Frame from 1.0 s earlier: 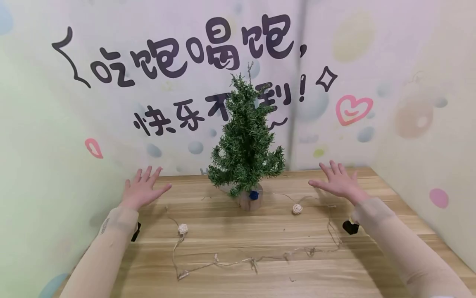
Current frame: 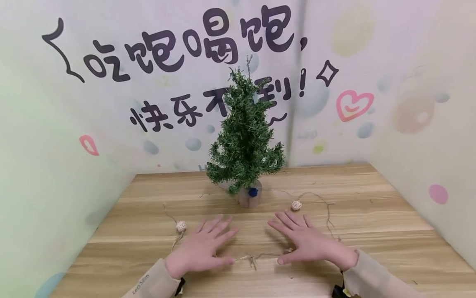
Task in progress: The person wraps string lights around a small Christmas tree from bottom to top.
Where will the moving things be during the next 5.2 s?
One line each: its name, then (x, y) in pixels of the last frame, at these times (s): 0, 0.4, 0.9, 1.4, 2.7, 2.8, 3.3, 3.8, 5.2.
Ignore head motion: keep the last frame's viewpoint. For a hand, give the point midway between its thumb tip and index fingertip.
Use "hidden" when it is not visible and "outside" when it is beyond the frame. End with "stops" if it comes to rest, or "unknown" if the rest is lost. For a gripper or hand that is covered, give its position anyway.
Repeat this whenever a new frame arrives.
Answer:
string lights with white woven balls: (251, 258) (251, 258) (252, 258) (250, 255) (239, 221) (238, 221) (236, 225) (228, 233) (220, 188)
left hand: (235, 242) (245, 253) (244, 262) (235, 256) (195, 210) (192, 210) (174, 220) (208, 216) (210, 187)
right hand: (272, 239) (273, 250) (279, 251) (276, 247) (280, 238) (282, 237) (282, 222) (263, 216) (257, 201)

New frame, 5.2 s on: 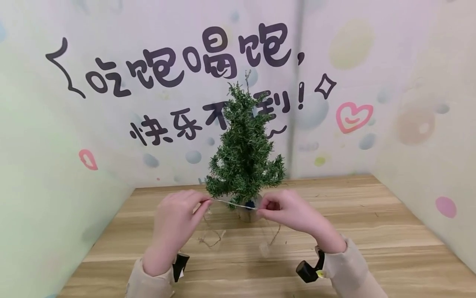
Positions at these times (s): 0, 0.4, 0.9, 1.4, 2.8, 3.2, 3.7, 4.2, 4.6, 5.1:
string lights with white woven balls: (220, 201) (214, 194) (210, 189) (213, 184) (214, 182) (213, 187) (211, 182) (209, 184) (209, 180) (210, 179)
left hand: (210, 200) (189, 189) (170, 183) (169, 180) (183, 188) (181, 197) (164, 187) (160, 182) (158, 178) (147, 189)
right hand: (258, 215) (261, 210) (266, 205) (267, 193) (284, 176) (284, 175) (284, 175) (279, 180) (278, 177) (287, 168)

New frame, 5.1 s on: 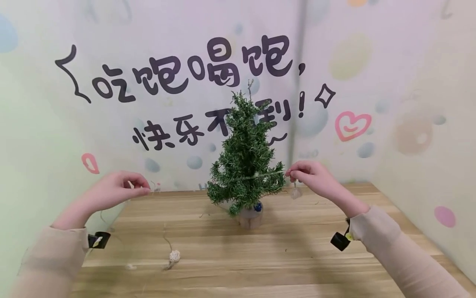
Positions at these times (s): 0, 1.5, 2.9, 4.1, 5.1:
string lights with white woven balls: (212, 184) (200, 132) (211, 77) (219, 95) (224, 79)
left hand: (150, 192) (133, 113) (161, 50) (163, 76) (172, 52)
right hand: (288, 174) (282, 165) (282, 124) (281, 120) (288, 128)

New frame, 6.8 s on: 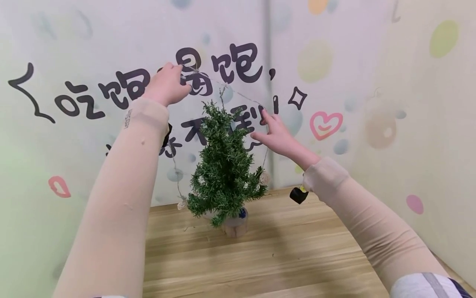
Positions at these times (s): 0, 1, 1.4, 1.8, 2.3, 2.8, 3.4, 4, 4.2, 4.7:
string lights with white woven balls: (212, 79) (207, 97) (197, 104) (196, 107) (203, 95) (194, 120) (185, 144) (170, 142) (164, 140) (150, 131)
left hand: (183, 74) (177, 85) (161, 94) (159, 101) (168, 81) (164, 106) (152, 133) (131, 134) (124, 133) (106, 121)
right hand: (256, 121) (254, 139) (258, 147) (258, 148) (259, 146) (258, 150) (253, 156) (249, 155) stops

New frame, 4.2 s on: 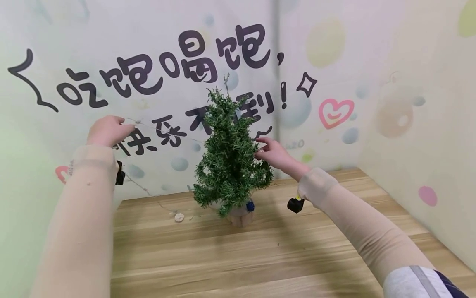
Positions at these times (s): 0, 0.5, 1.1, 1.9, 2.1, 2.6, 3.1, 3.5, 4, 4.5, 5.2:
string lights with white woven balls: (167, 131) (153, 121) (145, 133) (136, 147) (136, 150) (134, 169) (122, 185) (141, 201) (168, 190) (189, 172) (224, 166)
left hand: (127, 123) (108, 110) (88, 124) (69, 149) (63, 156) (76, 176) (109, 194) (129, 218) (131, 242) (125, 244) (113, 239)
right hand: (254, 146) (254, 147) (256, 151) (266, 137) (253, 134) (150, 173) (124, 187) (148, 204) (173, 191) (196, 172) (241, 155)

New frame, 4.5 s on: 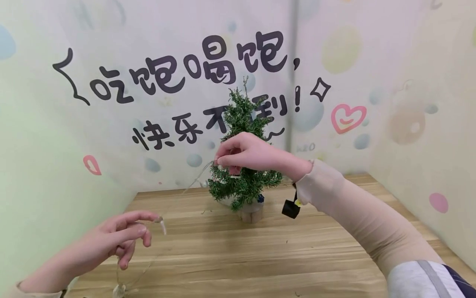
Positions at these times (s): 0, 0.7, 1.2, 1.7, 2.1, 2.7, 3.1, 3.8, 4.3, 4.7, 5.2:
string lights with white woven balls: (210, 164) (242, 161) (244, 159) (247, 165) (238, 172) (225, 170) (220, 160) (220, 141) (238, 124) (246, 117) (252, 100)
left hand: (151, 226) (139, 221) (120, 206) (126, 180) (137, 153) (162, 120) (168, 110) (186, 101) (176, 102) (179, 97) (188, 80)
right hand: (217, 165) (258, 151) (266, 154) (267, 162) (261, 166) (268, 157) (267, 134) (218, 156) (250, 136) (262, 126) (276, 111)

